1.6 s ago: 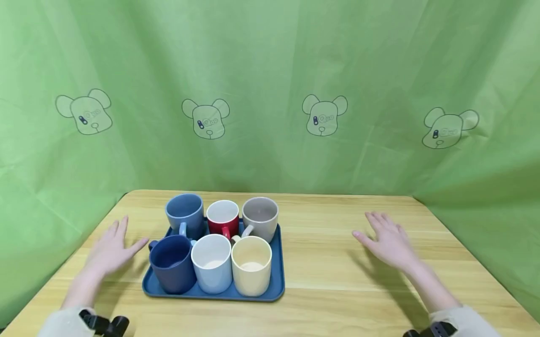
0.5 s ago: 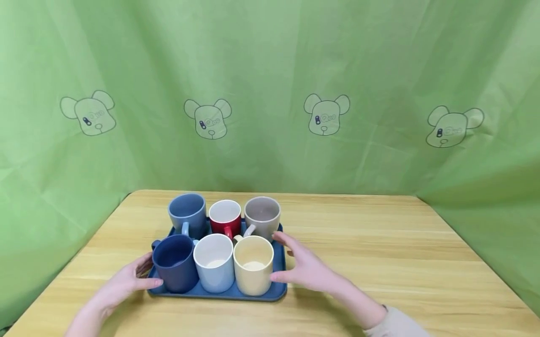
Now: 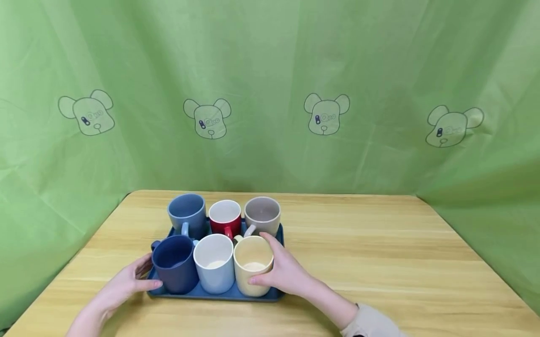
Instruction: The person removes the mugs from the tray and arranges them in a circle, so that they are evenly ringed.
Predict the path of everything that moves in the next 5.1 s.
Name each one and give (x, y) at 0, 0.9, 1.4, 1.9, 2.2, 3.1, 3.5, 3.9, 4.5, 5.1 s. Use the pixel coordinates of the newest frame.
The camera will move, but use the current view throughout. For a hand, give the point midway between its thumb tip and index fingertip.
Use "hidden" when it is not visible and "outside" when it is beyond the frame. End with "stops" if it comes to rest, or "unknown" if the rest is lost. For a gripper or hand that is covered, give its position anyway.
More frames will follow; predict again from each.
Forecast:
cream yellow mug: (253, 266) (274, 269) (334, 247) (358, 224) (360, 216) stops
right hand: (268, 253) (288, 254) (349, 233) (374, 211) (376, 205) (376, 204) (384, 196) (362, 192) (296, 217) (239, 249)

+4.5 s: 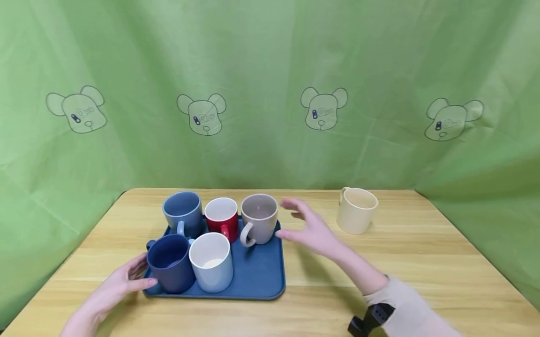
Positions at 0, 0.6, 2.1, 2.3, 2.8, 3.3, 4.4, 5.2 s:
light blue mug with white interior: (211, 262) (211, 262) (221, 260) (231, 259) (278, 258) (318, 247) (327, 225) (331, 219)
right hand: (292, 215) (235, 248) (233, 246) (242, 245) (289, 245) (330, 235) (343, 214) (354, 214)

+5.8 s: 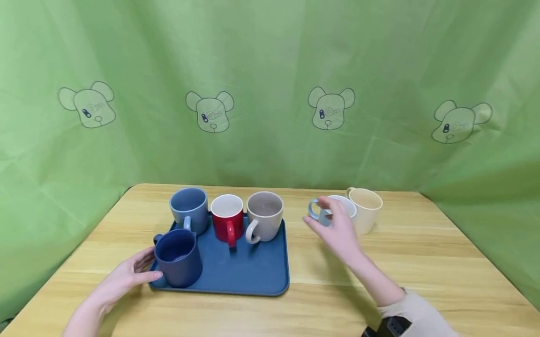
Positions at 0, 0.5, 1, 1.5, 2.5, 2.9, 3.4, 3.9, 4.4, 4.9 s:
navy blue mug: (178, 257) (178, 257) (178, 258) (176, 259) (197, 256) (227, 258) (292, 247) (357, 245) (405, 243) (411, 240)
right hand: (322, 208) (236, 239) (196, 245) (187, 248) (209, 244) (237, 243) (301, 232) (369, 229) (420, 226) (425, 224)

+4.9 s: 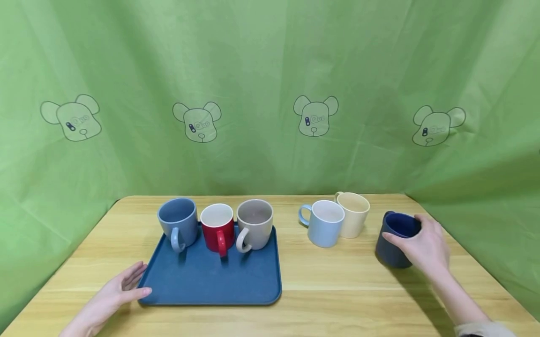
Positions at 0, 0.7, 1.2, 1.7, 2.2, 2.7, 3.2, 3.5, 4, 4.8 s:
navy blue mug: (397, 240) (389, 236) (382, 232) stops
right hand: (410, 223) (407, 222) (399, 218) (398, 216) (393, 205) (339, 208) (286, 228) (266, 239) (250, 245) (278, 241)

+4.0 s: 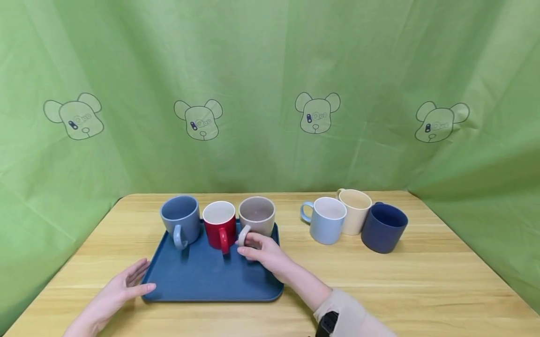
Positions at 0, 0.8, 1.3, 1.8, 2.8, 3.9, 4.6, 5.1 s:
gray mug: (256, 222) (265, 226) (293, 226) (322, 238) (335, 244) stops
right hand: (252, 242) (280, 239) (312, 244) (339, 258) (353, 268) (345, 229) (262, 226) (240, 238)

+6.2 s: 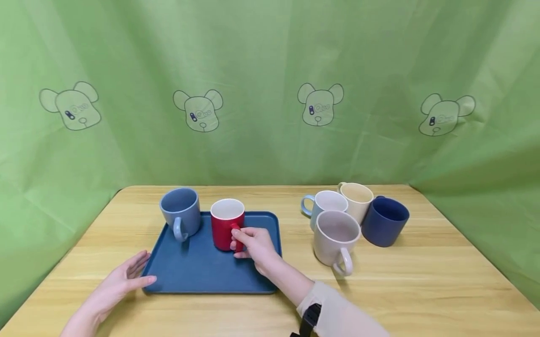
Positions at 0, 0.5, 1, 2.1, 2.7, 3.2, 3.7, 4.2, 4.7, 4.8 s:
red mug with white interior: (228, 225) (250, 216) (295, 197) (408, 213) (408, 236) (401, 243) (398, 247) stops
right hand: (245, 232) (269, 232) (322, 221) (429, 234) (433, 258) (425, 263) (419, 264) (420, 267) (418, 268) (424, 265)

